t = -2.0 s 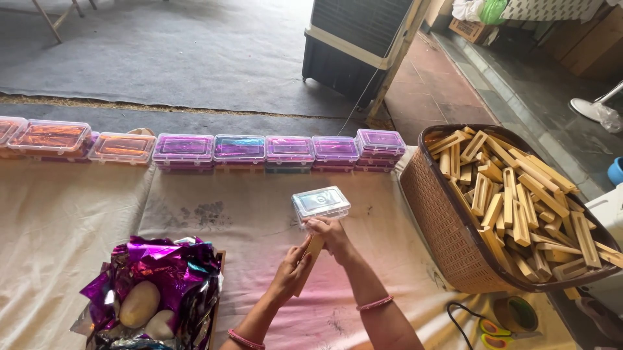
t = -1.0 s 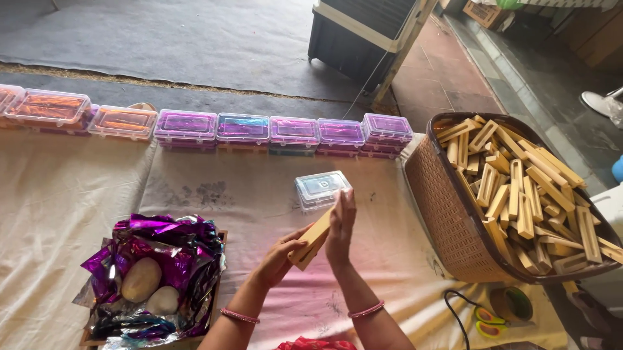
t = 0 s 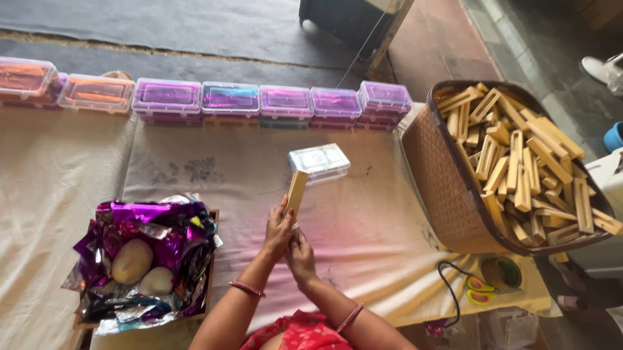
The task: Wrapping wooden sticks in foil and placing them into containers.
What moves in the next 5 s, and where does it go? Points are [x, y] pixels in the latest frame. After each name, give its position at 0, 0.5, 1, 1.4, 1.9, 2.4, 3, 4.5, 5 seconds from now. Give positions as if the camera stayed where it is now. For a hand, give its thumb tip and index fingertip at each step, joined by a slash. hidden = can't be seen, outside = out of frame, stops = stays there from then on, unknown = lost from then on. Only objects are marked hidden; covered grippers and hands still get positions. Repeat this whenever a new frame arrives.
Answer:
slotted wooden stick: [295, 197] [289, 226] [284, 227] [291, 222] [300, 220] [313, 224] [306, 231] [315, 216] [287, 238]
folded pale pink cloth: [294, 229] [309, 211] [309, 212] [290, 223] [306, 213] [318, 190] [314, 181] [357, 188] [354, 213]
left hand: [291, 212]/[285, 195] [278, 247]/[268, 217] [269, 254]/[259, 220] [268, 253]/[259, 222] [295, 233]/[293, 212] [308, 223]/[311, 214] [299, 217]/[309, 209] [310, 230]/[310, 213] [276, 234]/[278, 220]
right hand: [295, 236]/[292, 223] [298, 227]/[305, 204] [289, 219]/[287, 207] [273, 238]/[271, 222] [306, 215]/[307, 202] [322, 193]/[314, 186] [311, 190]/[324, 173] [360, 191]/[361, 176] [300, 208]/[308, 190]

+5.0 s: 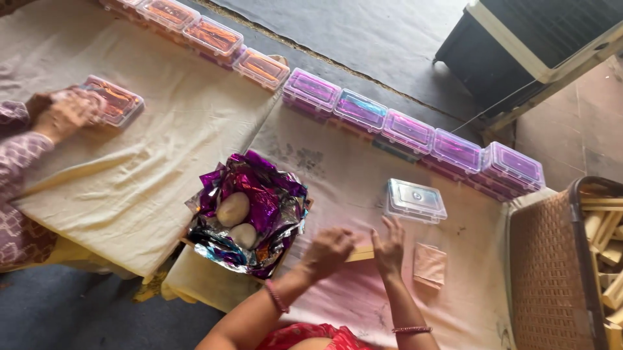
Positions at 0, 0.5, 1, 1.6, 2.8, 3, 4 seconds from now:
slotted wooden stick: [361, 253] [368, 244] [368, 244] [368, 244] [373, 232] [374, 235] [362, 247]
purple and silver foil sheet: [263, 199] [263, 199] [275, 199] [327, 199] [349, 235] [346, 224] [354, 238]
left hand: [346, 244]/[354, 232] [256, 222]/[250, 199] [261, 223]/[253, 198] [311, 207]/[294, 173] [327, 246]/[337, 239] [319, 234]/[317, 217] [334, 252]/[337, 229]
right hand: [374, 231]/[388, 218] [271, 213]/[275, 197] [294, 203]/[290, 199] [354, 202]/[359, 196] [358, 247]/[361, 238] [359, 248]/[363, 239] [366, 263]/[368, 247]

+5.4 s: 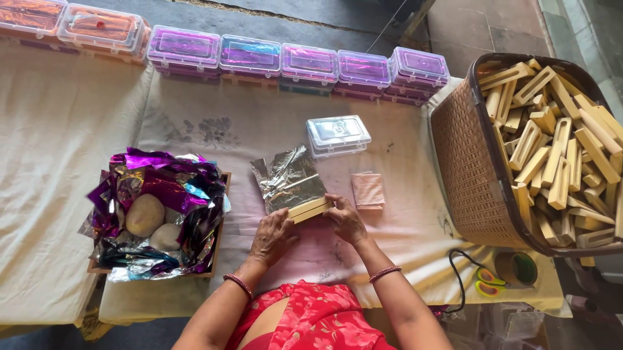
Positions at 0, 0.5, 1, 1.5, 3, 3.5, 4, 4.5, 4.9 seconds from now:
left hand: [297, 235]/[291, 219] [286, 230]/[284, 226] [284, 227]/[281, 224] [282, 230]/[278, 227] [280, 208]/[273, 208] [296, 210]/[292, 204] [300, 209]/[294, 207] [298, 207]/[293, 206] [297, 204]/[293, 203]
right hand: [326, 219]/[325, 215] [325, 223]/[327, 218] [325, 223]/[329, 212] [320, 221]/[325, 218] [320, 207]/[323, 206] [316, 209]/[322, 208] [314, 207]/[319, 204] [312, 213]/[310, 208] [313, 213]/[301, 209]

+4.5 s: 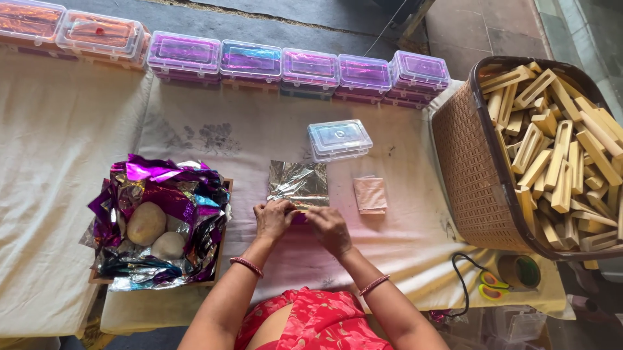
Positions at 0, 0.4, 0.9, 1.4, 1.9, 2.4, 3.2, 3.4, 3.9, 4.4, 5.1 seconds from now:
purple and silver foil sheet: [299, 190] [298, 190] [300, 187] [301, 200] stops
left hand: [299, 212]/[294, 211] [298, 209]/[294, 208] [302, 215]/[296, 203] [291, 227]/[297, 214] [292, 229]/[296, 214] [294, 227]/[288, 204] [293, 225]/[291, 210] [292, 227]/[290, 211] [297, 226]/[294, 192] [294, 231]/[291, 202] [287, 230]/[289, 201]
right hand: [313, 218]/[311, 213] [315, 218]/[302, 214] [314, 205]/[302, 199] [317, 201]/[314, 191] [304, 197]/[303, 185] [304, 221]/[302, 210] [305, 220]/[300, 209] [310, 227]/[302, 213] [308, 221]/[301, 207] [308, 215]/[298, 203] [304, 213]/[297, 204]

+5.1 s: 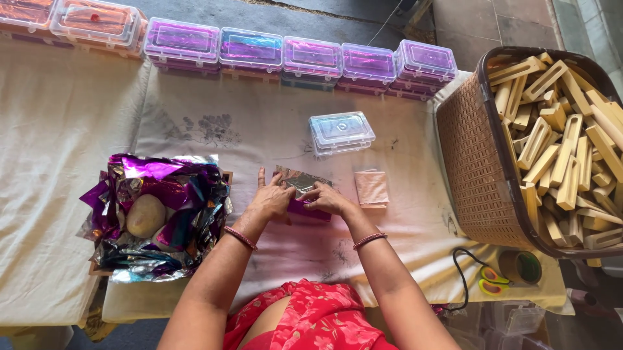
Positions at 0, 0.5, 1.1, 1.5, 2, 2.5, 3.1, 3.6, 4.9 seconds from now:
left hand: [288, 226]/[291, 197] [285, 224]/[287, 194] [286, 220]/[285, 200] [286, 218]/[284, 199] [285, 222]/[285, 190] [281, 218]/[283, 196] [287, 214]/[286, 191] [288, 195]/[286, 194] [289, 201]/[289, 198]
right hand: [305, 209]/[298, 200] [299, 211]/[300, 199] [301, 218]/[303, 201] [300, 219]/[301, 202] [301, 217]/[301, 203] [304, 221]/[303, 202] [306, 205]/[303, 195] [312, 193]/[319, 181] [317, 205]/[312, 203]

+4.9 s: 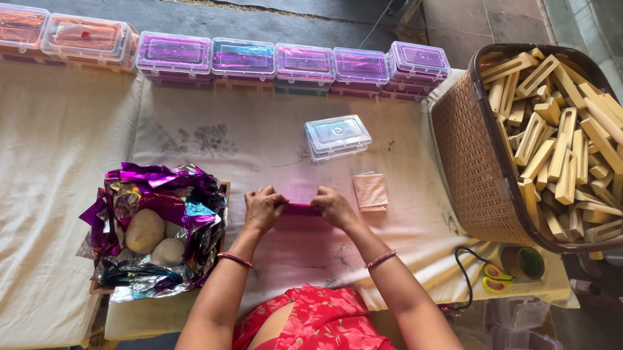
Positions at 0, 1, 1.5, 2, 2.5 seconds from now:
purple and silver foil sheet: [300, 209] [301, 211] [299, 215] [359, 195] [367, 157]
left hand: [287, 206]/[287, 203] [287, 218]/[289, 204] [282, 223]/[290, 212] [328, 162]/[322, 163] [326, 169]/[324, 159]
right hand: [315, 208]/[311, 207] [317, 216]/[309, 209] [310, 220]/[302, 208] [362, 200]/[360, 194] [364, 160]/[364, 153]

